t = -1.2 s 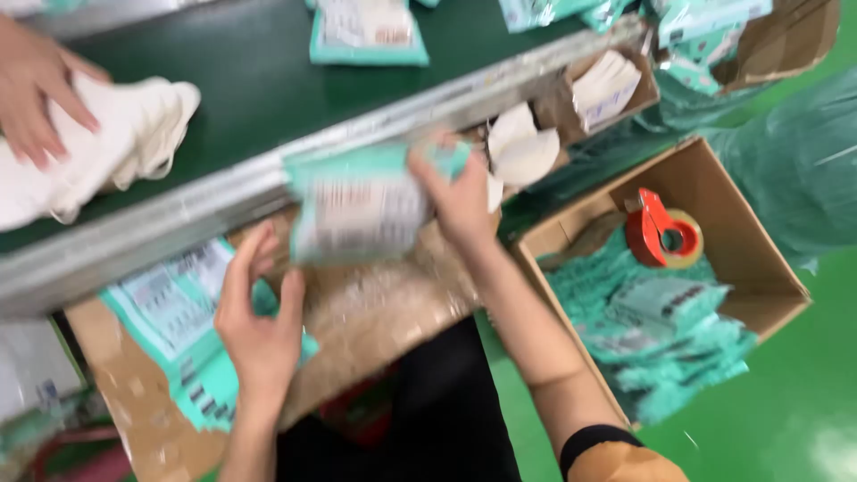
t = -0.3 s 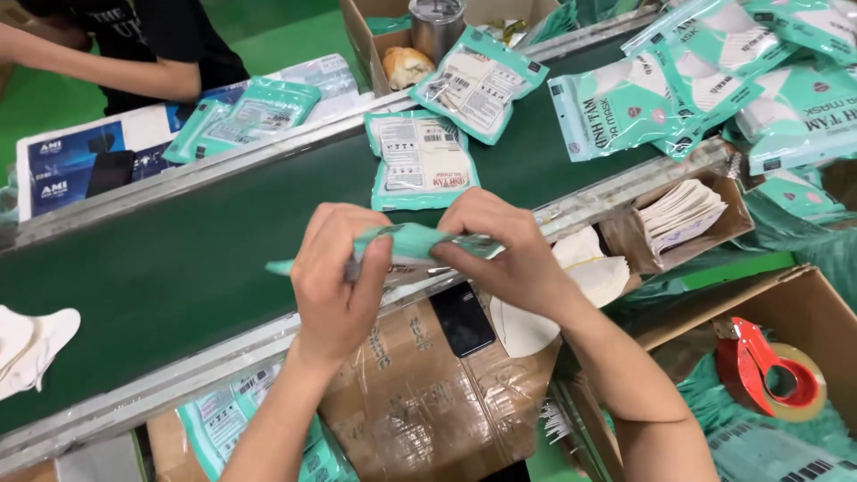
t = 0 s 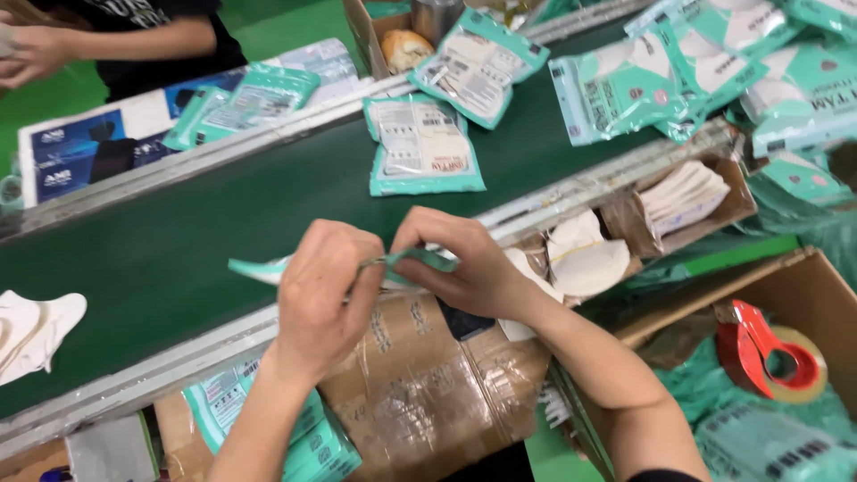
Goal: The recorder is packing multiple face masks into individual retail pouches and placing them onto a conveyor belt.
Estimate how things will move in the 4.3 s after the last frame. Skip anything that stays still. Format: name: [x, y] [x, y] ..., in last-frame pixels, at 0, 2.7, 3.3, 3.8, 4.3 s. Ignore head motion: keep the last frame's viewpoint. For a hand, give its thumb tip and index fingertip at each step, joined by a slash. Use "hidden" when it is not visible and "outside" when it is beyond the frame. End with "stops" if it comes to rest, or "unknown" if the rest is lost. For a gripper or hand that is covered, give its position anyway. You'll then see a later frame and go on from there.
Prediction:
stack of white face masks: hidden hidden hidden [150, 228] [205, 225]
pile of filled teal pouches: [683, 67] hidden [789, 119] [710, 71] [710, 71]

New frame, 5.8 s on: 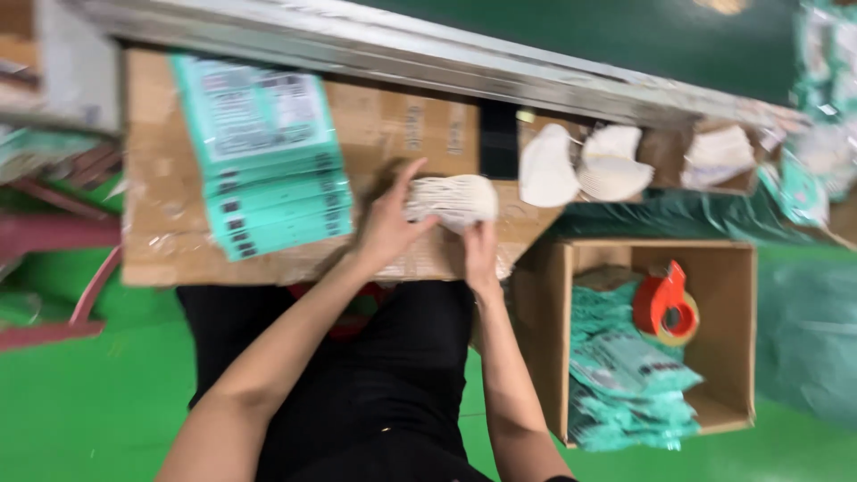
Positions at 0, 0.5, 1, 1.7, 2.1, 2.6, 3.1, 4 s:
teal mask pouch: [261, 118] [262, 115] [292, 125] [337, 109] [358, 120] [433, 209] [420, 249] [648, 50]
stack of white face masks: [451, 201] [443, 167] [351, 189] [391, 203] [389, 155] hidden hidden hidden
left hand: [437, 224]/[424, 162] [288, 153]/[285, 149] [313, 170]/[316, 157] [362, 197]/[342, 173] [386, 216]/[384, 200] [422, 218]/[426, 195] [385, 219]/[384, 211] [257, 170]/[221, 125]
right hand: [465, 223]/[481, 188] [471, 172]/[467, 150] [370, 168]/[370, 151] [412, 184]/[436, 157] [417, 216]/[411, 206] [466, 221]/[473, 194] [480, 207]/[485, 208] [542, 103]/[560, 74]

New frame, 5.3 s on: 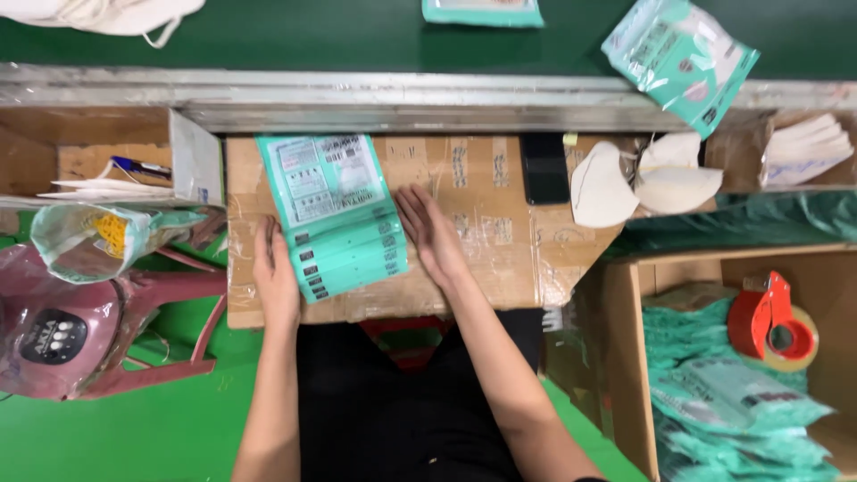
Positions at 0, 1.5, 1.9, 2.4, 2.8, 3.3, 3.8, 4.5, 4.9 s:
teal mask pouch: [324, 181] [324, 181] [324, 181] [324, 181] [324, 181] [324, 181] [324, 181] [335, 169] [345, 167]
stack of white face masks: [114, 13] hidden hidden outside [404, 49] [521, 227] [525, 244] [460, 195] [404, 221]
stack of empty teal pouches: [335, 214] [332, 208] [337, 204] [354, 201] stops
left hand: [278, 235]/[268, 217] [264, 245]/[263, 232] [287, 188]/[283, 162] [318, 17]/outside [421, 79]/[445, 53] [515, 267]/[491, 179] [509, 264]/[499, 201] [361, 203]/[362, 203] [367, 213]/[368, 203]
right hand: [427, 200]/[411, 184] [437, 208]/[413, 195] [440, 205]/[415, 191] [453, 191]/[427, 176] [504, 200]/[526, 169] [519, 253]/[548, 197] [512, 264]/[556, 206] [483, 193]/[477, 173] [419, 208]/[416, 197]

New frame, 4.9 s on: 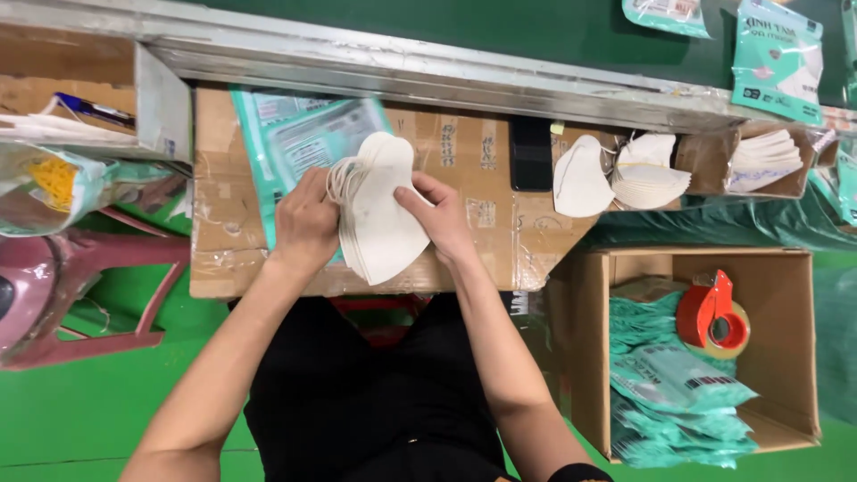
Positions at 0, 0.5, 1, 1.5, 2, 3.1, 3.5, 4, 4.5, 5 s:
teal mask pouch: [328, 147] [413, 130] [378, 141] [464, 231] [459, 269] [626, 89] stops
stack of white face masks: [379, 208] [432, 214] [415, 183] hidden hidden hidden hidden hidden hidden hidden
stack of white face masks: hidden hidden hidden hidden hidden outside [510, 181] [489, 240] [494, 230] [482, 223]
left hand: [344, 197]/[346, 187] [376, 213]/[351, 181] [414, 231]/[412, 216] [454, 246]/[460, 208] [409, 231]/[404, 228] outside [495, 194]/[528, 176] [471, 267]/[453, 179] [478, 268]/[466, 186] [436, 241]/[429, 192]
right hand: [397, 195]/[395, 184] [442, 204]/[451, 196] [438, 229]/[429, 217] [472, 245]/[484, 220] [513, 215]/[507, 217] [430, 180]/[432, 153] [511, 211]/[540, 164] [472, 257]/[520, 196] [477, 251]/[525, 192] [506, 229]/[513, 207]

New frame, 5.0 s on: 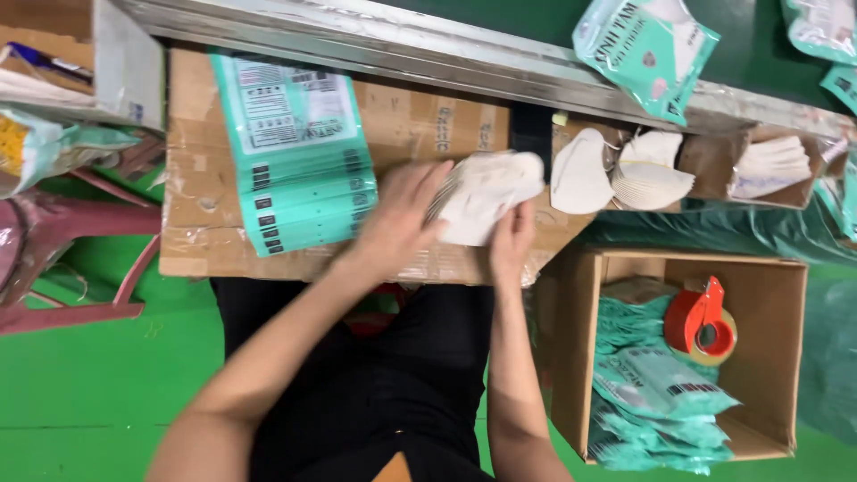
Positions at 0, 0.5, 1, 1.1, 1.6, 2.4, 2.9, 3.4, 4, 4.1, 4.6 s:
teal mask pouch: [288, 107] [287, 105] [287, 99] [278, 98] [287, 102] [361, 113] [369, 110] [393, 117] [431, 197] [441, 222] [452, 251]
stack of white face masks: [485, 197] [385, 162] [423, 157] [441, 156] [391, 148] [394, 204] [418, 186] [430, 148] hidden hidden hidden
left hand: [435, 212]/[431, 159] [318, 145]/[314, 147] [295, 123]/[305, 119] [300, 127]/[302, 124] [303, 137]/[314, 131] [355, 151]/[356, 142] [394, 190]/[370, 169] [413, 210]/[418, 196] [452, 240]/[459, 196] [455, 233]/[458, 194] [406, 215]/[404, 208]
right hand: [509, 204]/[518, 183] [425, 154]/[418, 137] [454, 152]/[441, 142] [473, 154]/[457, 146] [432, 144]/[415, 138] [407, 181]/[419, 172] [441, 178]/[457, 161] [457, 191]/[444, 180] [470, 225]/[476, 216] [462, 233]/[469, 218] [533, 206]/[537, 208]

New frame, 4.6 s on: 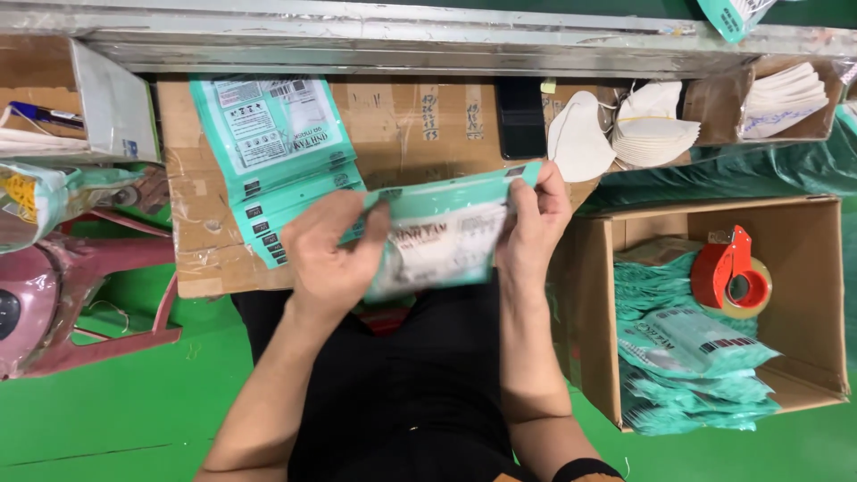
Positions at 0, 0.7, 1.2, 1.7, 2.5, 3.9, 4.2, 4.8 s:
teal mask pouch: [442, 234] [427, 215] outside stops
stack of white face masks: hidden hidden hidden hidden outside outside [479, 140] [475, 181]
stack of empty teal pouches: [277, 167] [277, 167] [273, 145] [278, 142] [274, 152] stops
left hand: [378, 203]/[374, 196] [390, 204]/[388, 189] [222, 151]/[172, 120] [227, 147]/[186, 112] [178, 169]/[170, 142] outside [471, 165]/[504, 143] [464, 209]/[436, 121]
right hand: [514, 177]/[519, 179] [461, 178]/[472, 174] [388, 85]/[386, 46] [327, 94]/[339, 63] [377, 112]/[347, 95] [430, 122]/[449, 84] [492, 181]/[515, 117] [463, 197]/[521, 127]

